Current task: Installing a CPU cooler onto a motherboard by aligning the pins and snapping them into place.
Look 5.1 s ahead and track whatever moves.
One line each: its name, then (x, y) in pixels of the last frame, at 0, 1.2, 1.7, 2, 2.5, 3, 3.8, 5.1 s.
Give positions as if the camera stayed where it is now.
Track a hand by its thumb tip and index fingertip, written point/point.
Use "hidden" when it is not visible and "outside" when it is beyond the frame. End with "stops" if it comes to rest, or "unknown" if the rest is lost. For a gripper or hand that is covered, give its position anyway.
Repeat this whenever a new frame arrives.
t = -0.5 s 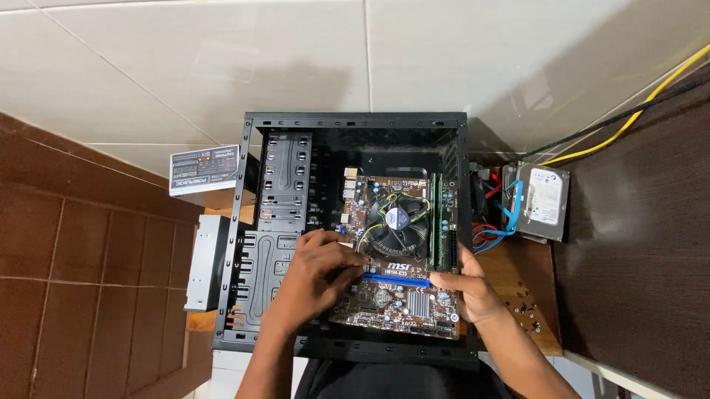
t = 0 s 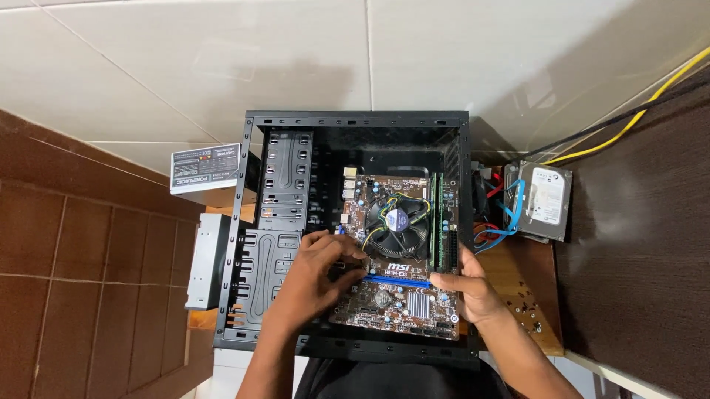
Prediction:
MSI motherboard with CPU cooler: (397, 250) (397, 253) (398, 254) (399, 252) (408, 238) (403, 241) stops
left hand: (366, 277)/(361, 259) (368, 284)/(366, 251) (366, 284)/(372, 243) (369, 276)/(364, 236) (368, 269)/(333, 223) (361, 268)/(362, 262) (358, 271)/(359, 269) (359, 272)/(343, 280)

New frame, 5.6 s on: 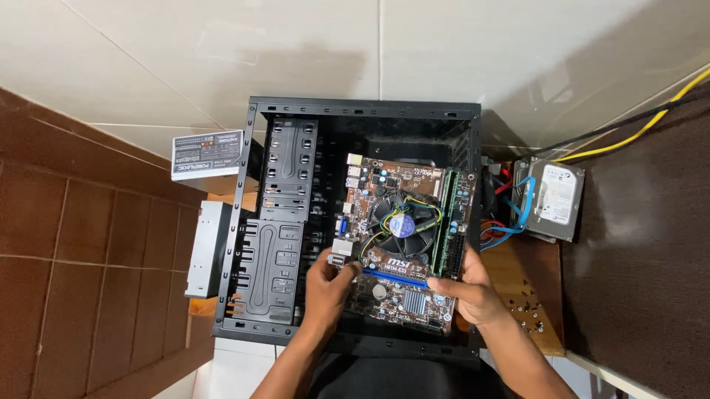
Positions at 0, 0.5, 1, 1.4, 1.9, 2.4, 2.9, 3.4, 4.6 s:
MSI motherboard with CPU cooler: (401, 242) (399, 244) (397, 248) (399, 246) (399, 246) (399, 251) (397, 254) (395, 255) (381, 267)
left hand: (357, 264)/(355, 256) (357, 265)/(338, 235) (360, 270)/(338, 243) (369, 275)/(337, 236) (367, 268)/(338, 238) (360, 276)/(338, 238) (346, 274)/(342, 251) (339, 267)/(336, 259) (334, 270)/(329, 239)
right hand: (432, 283)/(443, 234) (433, 285)/(439, 237) (432, 287)/(438, 238) (433, 285)/(440, 235) (433, 284)/(441, 232) (437, 284)/(441, 235) (437, 285)/(439, 238) (431, 287)/(434, 237) (411, 292)/(426, 246)

